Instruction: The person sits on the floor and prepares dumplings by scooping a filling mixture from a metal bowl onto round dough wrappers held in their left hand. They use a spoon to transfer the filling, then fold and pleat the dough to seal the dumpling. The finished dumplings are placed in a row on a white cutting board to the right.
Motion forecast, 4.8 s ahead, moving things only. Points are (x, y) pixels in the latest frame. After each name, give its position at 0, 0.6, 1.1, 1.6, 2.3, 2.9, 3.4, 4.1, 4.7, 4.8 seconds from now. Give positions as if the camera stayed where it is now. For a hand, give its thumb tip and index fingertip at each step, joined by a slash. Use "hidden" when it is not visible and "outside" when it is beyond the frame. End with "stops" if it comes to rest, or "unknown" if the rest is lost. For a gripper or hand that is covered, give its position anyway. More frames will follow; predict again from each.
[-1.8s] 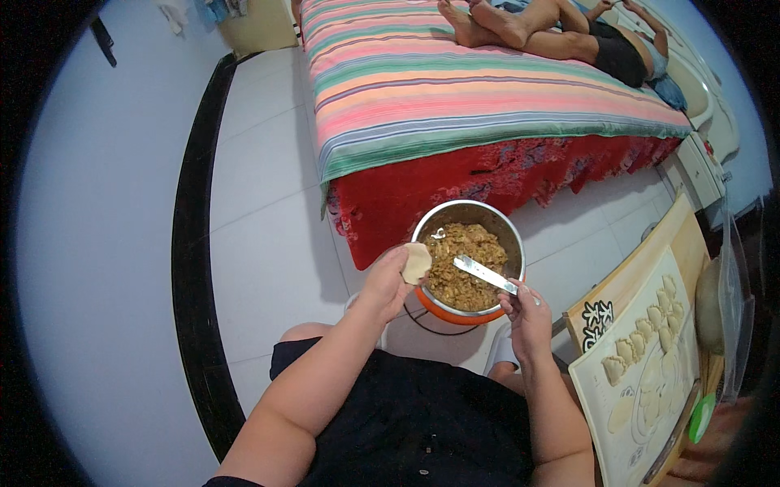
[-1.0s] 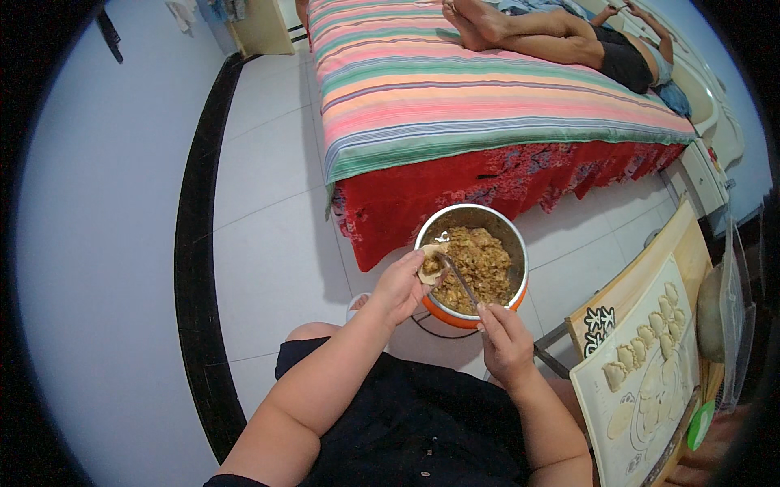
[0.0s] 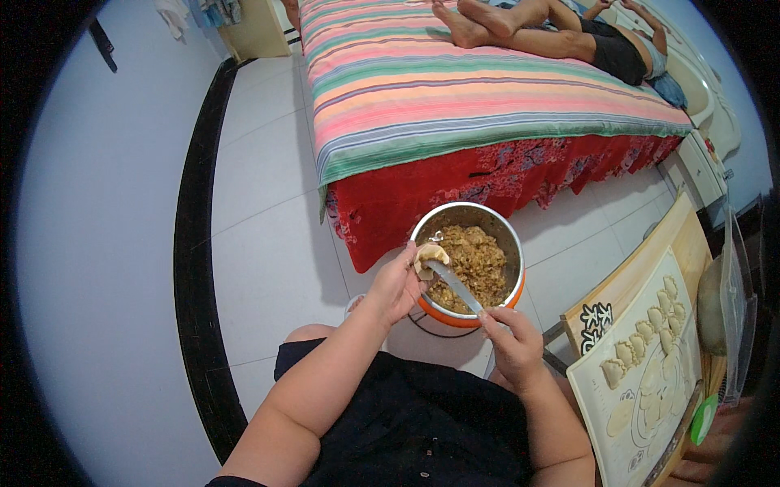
flat metal filling spatula: (457, 287) (459, 283) (443, 276) (455, 280) (454, 280) (480, 263) (476, 278) (483, 275) (492, 272) (492, 272)
round dough dumpling wrapper: (430, 262) (416, 257) (414, 256) (409, 256) (424, 260) (412, 257) (431, 262) (463, 283) stops
left hand: (407, 242)/(435, 244) (395, 240)/(417, 244) (393, 238)/(415, 241) (391, 238)/(413, 240) (403, 239)/(428, 244) (391, 238)/(415, 241) (408, 242)/(436, 244) (444, 267)/(469, 267) (456, 273)/(474, 270) (456, 272)/(473, 269)
right hand: (488, 329)/(481, 314) (483, 298)/(481, 291) (452, 284)/(451, 278) (484, 275)/(472, 277) (469, 316)/(470, 299) (497, 295)/(498, 281) (485, 314)/(482, 287) (469, 315)/(466, 300) (480, 284)/(483, 276) (478, 285)/(479, 277)

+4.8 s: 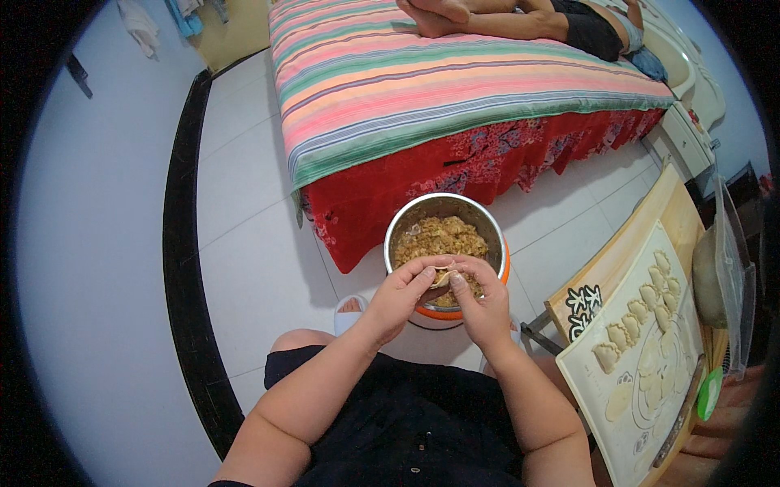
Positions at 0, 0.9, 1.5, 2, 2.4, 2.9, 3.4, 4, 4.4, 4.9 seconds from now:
left hand: (431, 266)/(449, 261) (432, 277)/(430, 250) (435, 284)/(435, 258) (438, 293)/(438, 269) (438, 295)/(439, 270) (439, 296)/(440, 271) (435, 293)/(436, 272) (447, 291)/(445, 258) (444, 289)/(449, 267) (445, 298)/(451, 272)
right hand: (454, 277)/(455, 269) (453, 282)/(455, 270) (459, 282)/(459, 270) (456, 289)/(456, 279) (457, 291)/(457, 280) (460, 291)/(460, 282) (463, 291)/(460, 275) (458, 290)/(460, 285) (459, 289)/(458, 276) (455, 295)/(455, 287)

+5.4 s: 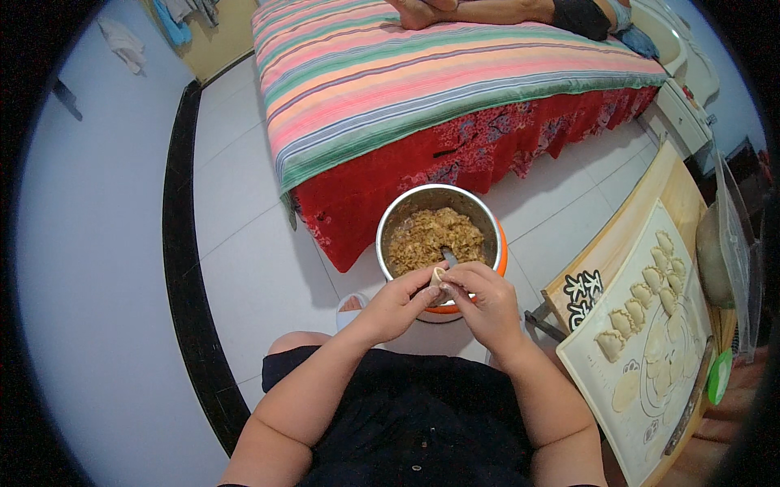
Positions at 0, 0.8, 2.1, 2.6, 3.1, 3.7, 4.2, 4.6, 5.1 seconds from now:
left hand: (439, 290)/(448, 265) (441, 287)/(450, 269) (431, 273)/(442, 264) (433, 274)/(440, 266) (437, 278)/(444, 265) stops
right hand: (450, 288)/(447, 274) (450, 283)/(456, 265) (455, 280)/(456, 258) (453, 279)/(455, 259) (449, 282)/(448, 260) (452, 282)/(453, 257) stops

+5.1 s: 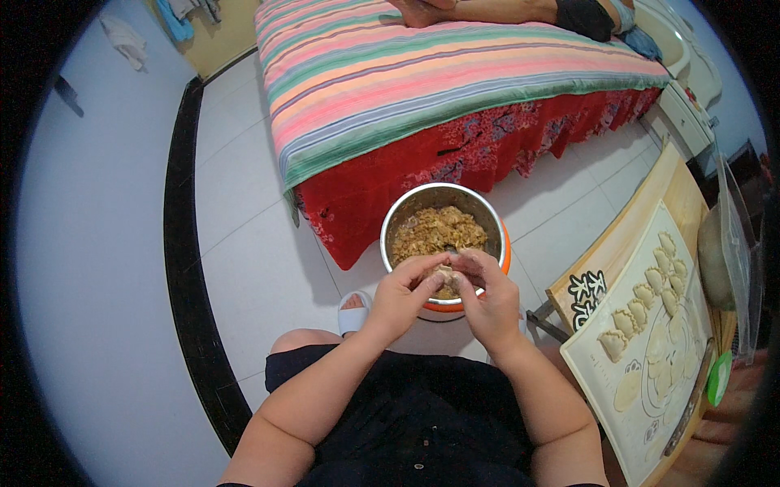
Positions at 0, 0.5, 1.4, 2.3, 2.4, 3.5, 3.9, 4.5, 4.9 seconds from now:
round dough dumpling wrapper: (444, 275) (440, 271) (441, 317) (664, 315) stops
round dough dumpling wrapper: hidden hidden (658, 347) (658, 347) (658, 347) (659, 364) (546, 355) (439, 283) (443, 282)
left hand: (440, 279)/(445, 259) (439, 272)/(442, 251) (428, 271)/(463, 284) (496, 332)/(505, 302) (495, 331)/(505, 302) (492, 333)/(504, 306) (495, 321)/(513, 313) (425, 257)/(442, 256) (440, 264)/(450, 259)
right hand: (458, 278)/(464, 254) (459, 276)/(465, 253) (450, 325)/(450, 293) (665, 320)/(668, 309) (667, 323)/(670, 313) (660, 349)/(664, 342) (575, 326)/(566, 306) (459, 272)/(465, 252) (460, 262)/(465, 242)

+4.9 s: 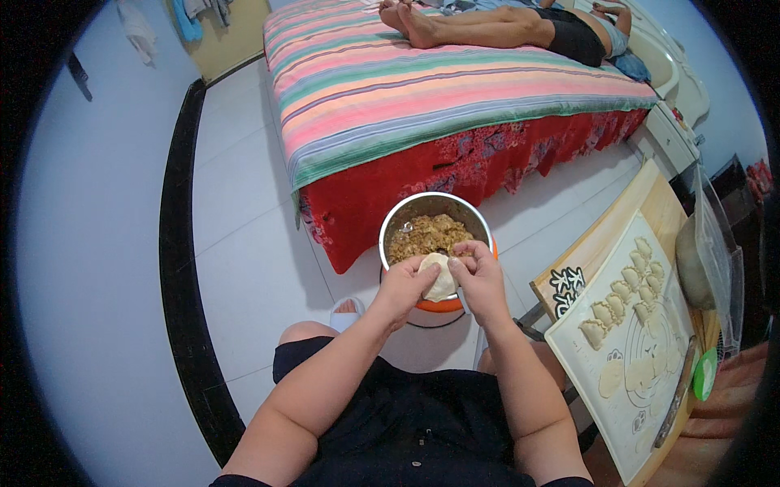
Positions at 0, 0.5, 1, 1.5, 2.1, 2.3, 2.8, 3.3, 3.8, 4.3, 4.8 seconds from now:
flat metal filling spatula: (461, 293) (461, 293) (461, 293) (461, 293) (445, 271) (443, 263) (447, 259) (427, 275) (419, 282) (409, 289) (407, 287)
round dough dumpling wrapper: (438, 276) (425, 269) (431, 273) (431, 266) (387, 245) (386, 245) (377, 245) (379, 246) stops
left hand: (435, 261)/(443, 259) (428, 256)/(428, 249) (432, 260)/(432, 255) (425, 253)/(431, 251) (377, 231)/(391, 226) (375, 231)/(388, 226) (367, 232)/(380, 226) (370, 232)/(382, 226) stops
right hand: (452, 260)/(457, 244) (445, 265)/(454, 239) (448, 267)/(451, 247) (449, 265)/(445, 266) (468, 302)/(450, 285) (454, 287)/(446, 273) (466, 269)/(463, 261) (445, 283)/(442, 277) (439, 293)/(436, 285) (429, 304)/(425, 294) (427, 306)/(425, 297)

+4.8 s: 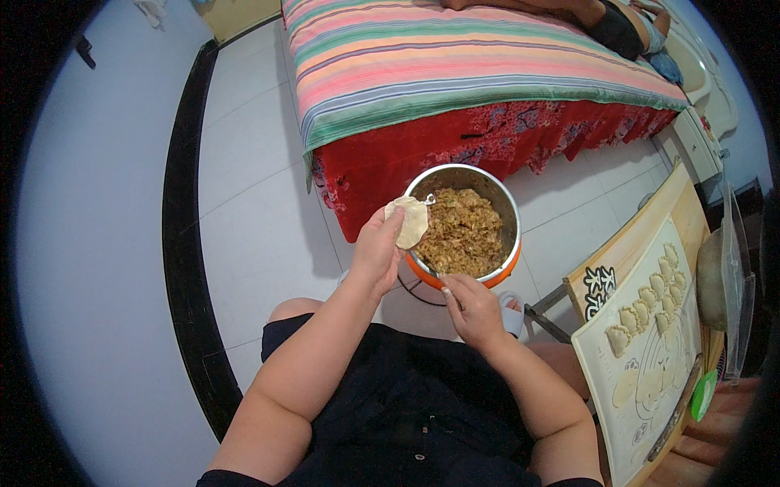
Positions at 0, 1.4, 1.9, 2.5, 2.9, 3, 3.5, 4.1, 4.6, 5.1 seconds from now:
flat metal filling spatula: (430, 270) (445, 245) (460, 257) (436, 273) (452, 270) (461, 266) (480, 246) (450, 246) (467, 237) (437, 255)
round dough dumpling wrapper: (407, 222) (418, 227) (407, 222) (408, 223) (411, 223) (413, 222) (409, 224) (425, 228) (404, 221) (404, 221)
left hand: (395, 206)/(409, 201) (394, 206)/(421, 207) (384, 203)/(407, 204) (387, 203)/(411, 205) (391, 203)/(414, 206) (391, 203)/(414, 205) (389, 203)/(412, 206) (399, 203)/(429, 206) (383, 202)/(408, 203) (379, 202)/(405, 203)
right hand: (447, 290)/(446, 279) (468, 293)/(466, 275) (481, 268)/(476, 261) (460, 294)/(457, 285) (477, 278)/(469, 273) (486, 266)/(476, 265) (518, 251)/(501, 250) (475, 292)/(471, 278) (493, 261)/(488, 251) (457, 271)/(453, 262)

